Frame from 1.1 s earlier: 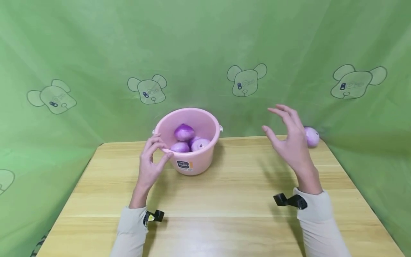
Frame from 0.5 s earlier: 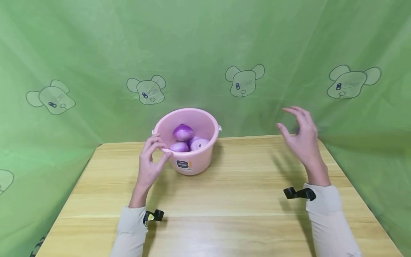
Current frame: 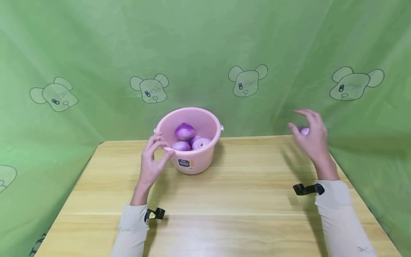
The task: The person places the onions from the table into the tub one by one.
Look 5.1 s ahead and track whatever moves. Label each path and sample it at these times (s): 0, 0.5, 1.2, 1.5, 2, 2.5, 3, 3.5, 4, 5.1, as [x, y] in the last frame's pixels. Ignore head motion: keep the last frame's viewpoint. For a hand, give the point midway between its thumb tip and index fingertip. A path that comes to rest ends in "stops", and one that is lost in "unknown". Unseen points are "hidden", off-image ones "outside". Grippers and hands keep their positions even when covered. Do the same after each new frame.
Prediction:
right hand: [301, 117] [306, 121] [307, 128] [308, 131] [307, 133] [309, 137] [307, 135] [309, 132] [312, 130] [307, 126]

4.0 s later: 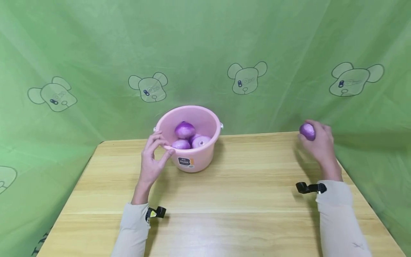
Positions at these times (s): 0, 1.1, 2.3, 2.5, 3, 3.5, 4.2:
purple onion: [309, 132] [305, 130] [287, 127] [284, 126] [272, 123] [256, 122] [238, 122]
right hand: [312, 127] [307, 123] [288, 122] [285, 121] [274, 119] [259, 119] [240, 120]

